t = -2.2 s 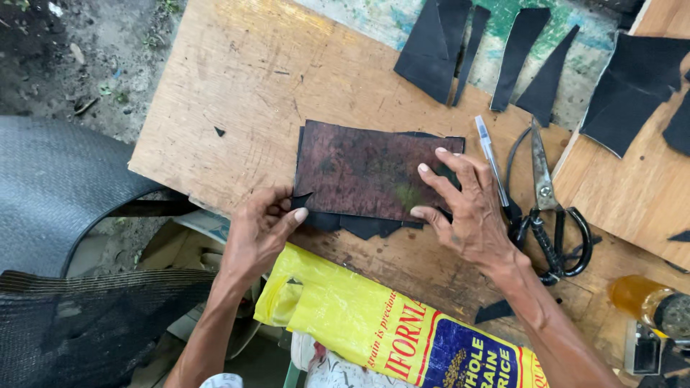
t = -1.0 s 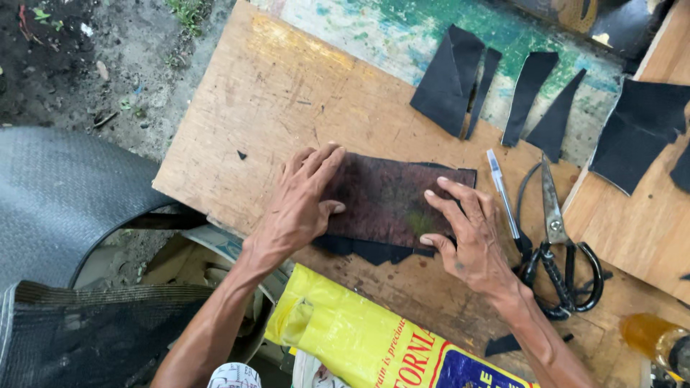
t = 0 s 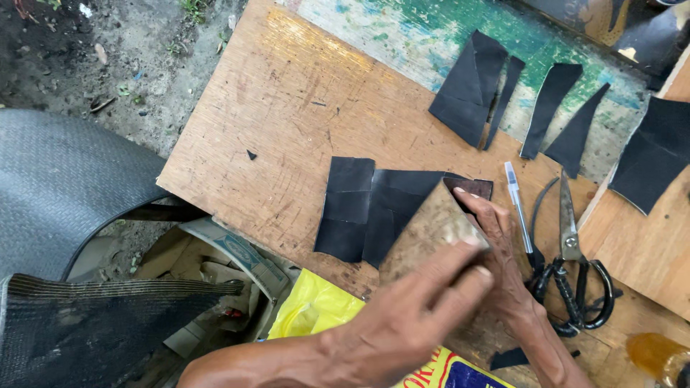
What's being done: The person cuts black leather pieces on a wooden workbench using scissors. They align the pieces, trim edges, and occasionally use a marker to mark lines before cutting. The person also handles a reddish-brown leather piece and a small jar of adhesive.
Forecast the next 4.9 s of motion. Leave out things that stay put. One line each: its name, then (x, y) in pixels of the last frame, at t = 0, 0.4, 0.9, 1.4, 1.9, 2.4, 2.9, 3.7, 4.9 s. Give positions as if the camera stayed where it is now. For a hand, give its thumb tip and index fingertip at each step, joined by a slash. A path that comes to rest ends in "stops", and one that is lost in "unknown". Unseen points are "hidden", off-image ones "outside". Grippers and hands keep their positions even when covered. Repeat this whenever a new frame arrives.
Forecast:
reddish-brown leather template: (431, 232) (404, 201) (408, 206) (406, 210) (481, 286) (431, 265) (451, 279) (450, 280) (499, 291)
left hand: (442, 308)/(474, 267) (314, 204)/(316, 179) (336, 207)/(332, 172) (355, 209)/(347, 164) (466, 276)/(497, 266) (423, 226)/(429, 202) (428, 364)/(427, 292) (416, 368)/(438, 303) outside/(518, 368)
right hand: (449, 257)/(453, 206) (434, 245)/(443, 201) (434, 248)/(445, 204) (436, 246)/(445, 205) (454, 237)/(473, 184) (438, 255)/(484, 222) (445, 247)/(487, 222) (452, 241)/(492, 224) (491, 233)/(523, 230)

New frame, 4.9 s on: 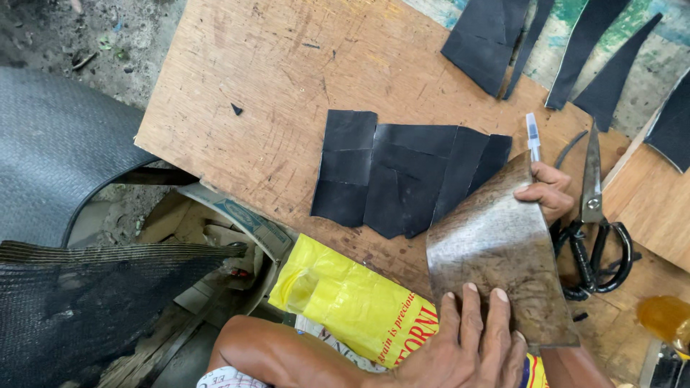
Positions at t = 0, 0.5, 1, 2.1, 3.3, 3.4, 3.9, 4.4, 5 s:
reddish-brown leather template: (498, 253) (487, 266) (411, 175) (401, 168) (407, 178) (404, 183) (560, 136) (575, 128) (575, 128)
long black leather strip: (460, 170) (460, 170) (460, 170) (460, 170) (460, 170) (460, 170) (460, 170) (457, 185) (452, 187)
short narrow black leather strip: (492, 162) (492, 162) (492, 162) (492, 162) (492, 162) (492, 162) (492, 162) (489, 185) (489, 174)
left hand: (501, 361)/(515, 329) (489, 375)/(521, 326) (340, 170)/(321, 138) (332, 212)/(326, 185) (361, 146)/(354, 117) (360, 136)/(353, 111) (361, 143)/(361, 106) (310, 139)/(307, 104) (386, 142)/(389, 111)
right hand: (492, 193)/(527, 189) (500, 192)/(519, 188) (436, 217)/(468, 167) (404, 195)/(414, 156) (437, 191)/(458, 160) (448, 191)/(477, 156) (643, 159)/(658, 150) (460, 185)/(468, 155) (453, 179)/(464, 143)

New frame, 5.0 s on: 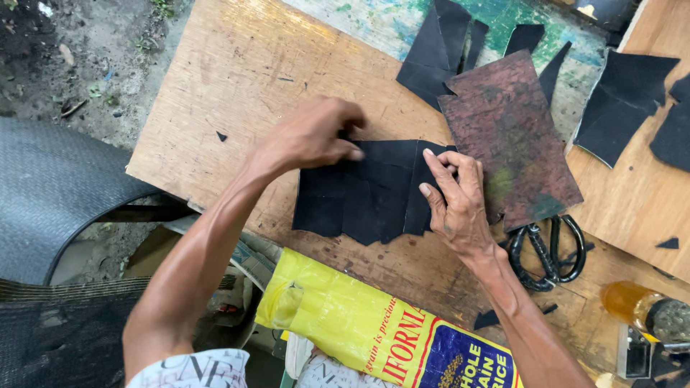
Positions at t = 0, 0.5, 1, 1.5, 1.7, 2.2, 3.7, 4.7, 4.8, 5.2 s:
wide black leather patchwork panel: (361, 191) (365, 190) (368, 189) (365, 184) (370, 188) (371, 181) (371, 180) (371, 182) (371, 182) (344, 180)
long black leather strip: (417, 189) (420, 195) (419, 191) (426, 182) (429, 180) (439, 174) (441, 173) (436, 178) stops
short narrow black leather strip: (445, 172) (447, 172) (450, 171) (449, 185) (456, 177) (469, 175) (471, 174) (461, 179) stops
left hand: (359, 156)/(360, 129) (370, 149)/(384, 140) (354, 125)/(372, 118) (350, 144)/(377, 119) (350, 152)/(369, 132) (355, 141)/(376, 118) (355, 140)/(375, 115) (327, 117)/(334, 90) (296, 133)/(297, 114) (291, 197)/(281, 166)
right hand: (422, 185)/(427, 152) (428, 184)/(426, 146) (429, 183)/(427, 147) (480, 165)/(472, 144) (495, 160)/(512, 122) (473, 171)/(474, 147) (482, 164)/(474, 147) (516, 170)/(517, 146) (543, 180)/(583, 140) (539, 193)/(585, 152)

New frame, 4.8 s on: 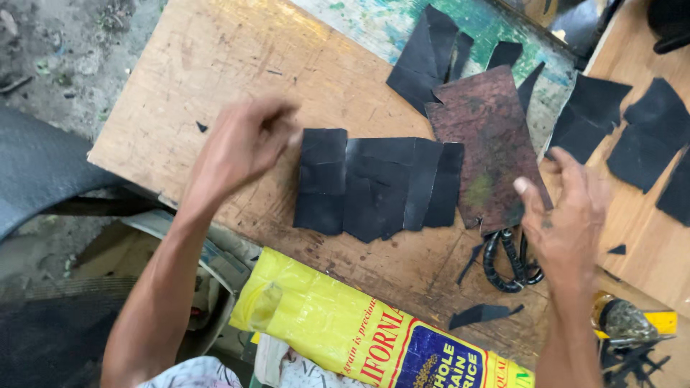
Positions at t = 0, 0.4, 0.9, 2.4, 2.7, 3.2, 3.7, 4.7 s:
reddish-brown leather template: (487, 149) (487, 147) (375, 201) (350, 178) stops
wide black leather patchwork panel: (362, 185) (332, 184) (340, 230) stops
left hand: (288, 131)/(288, 112) (279, 198)/(268, 166) (298, 187)/(298, 186) (282, 170)/(268, 177) (281, 169)/(269, 180) (266, 183)/(250, 178) (269, 178)/(257, 171) (268, 168)/(258, 165)
right hand: (520, 189)/(555, 155) (514, 201)/(552, 166) (431, 173)/(438, 147) (429, 194)/(429, 173) (426, 195)/(427, 171) stops

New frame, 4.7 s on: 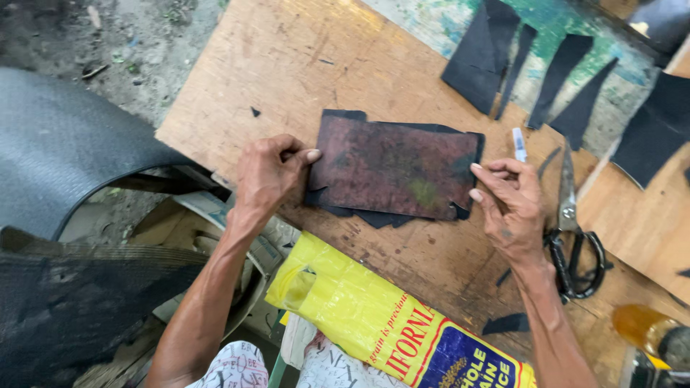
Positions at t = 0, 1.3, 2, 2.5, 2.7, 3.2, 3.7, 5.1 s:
reddish-brown leather template: (395, 168) (394, 169) (396, 171) (396, 170) (395, 170) (400, 171) (404, 177) (411, 168)
left hand: (316, 154)/(307, 150) (316, 159)/(306, 154) (315, 167)/(306, 130) (316, 171)/(316, 134) (316, 170)/(317, 134) (342, 178)/(338, 131) (382, 209)/(393, 164) (393, 191)/(415, 151)
right hand: (473, 193)/(478, 168) (477, 189)/(478, 167) (465, 196)/(480, 166) (463, 196)/(479, 166) (464, 197)/(477, 167) (468, 195)/(477, 150) (435, 193)/(442, 153) (473, 191)/(483, 157)

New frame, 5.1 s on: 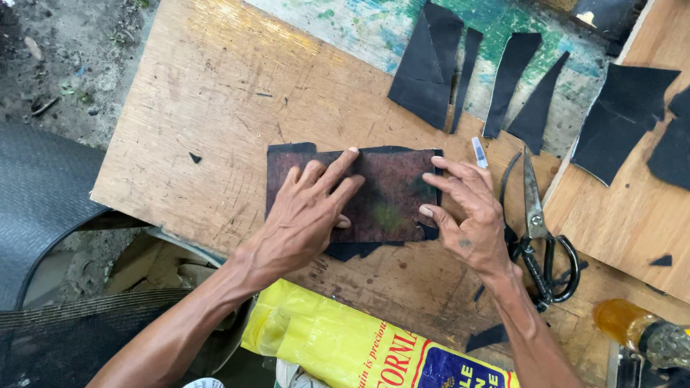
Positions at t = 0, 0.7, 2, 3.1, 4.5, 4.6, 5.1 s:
reddish-brown leather template: (356, 196) (352, 199) (352, 199) (281, 144) stops
wide black leather patchwork panel: (349, 250) (349, 250) (349, 250) (349, 250) (330, 209) (329, 203) (333, 199)
long black leather strip: hidden hidden hidden (396, 204) (390, 224) (409, 248) (429, 193)
short narrow black leather strip: hidden hidden hidden (421, 204) (427, 237) stops
left hand: (340, 222)/(357, 180) (338, 223)/(364, 153) (339, 223)/(366, 152) (342, 205)/(357, 189) (362, 216)/(379, 176) (364, 210)/(378, 173) (368, 237)/(372, 208)
right hand: (422, 212)/(426, 179) (444, 187)/(443, 159) (442, 187)/(436, 165) (421, 193)/(430, 151) (410, 197)/(406, 193) (461, 245)/(458, 235) (431, 231)/(444, 199)

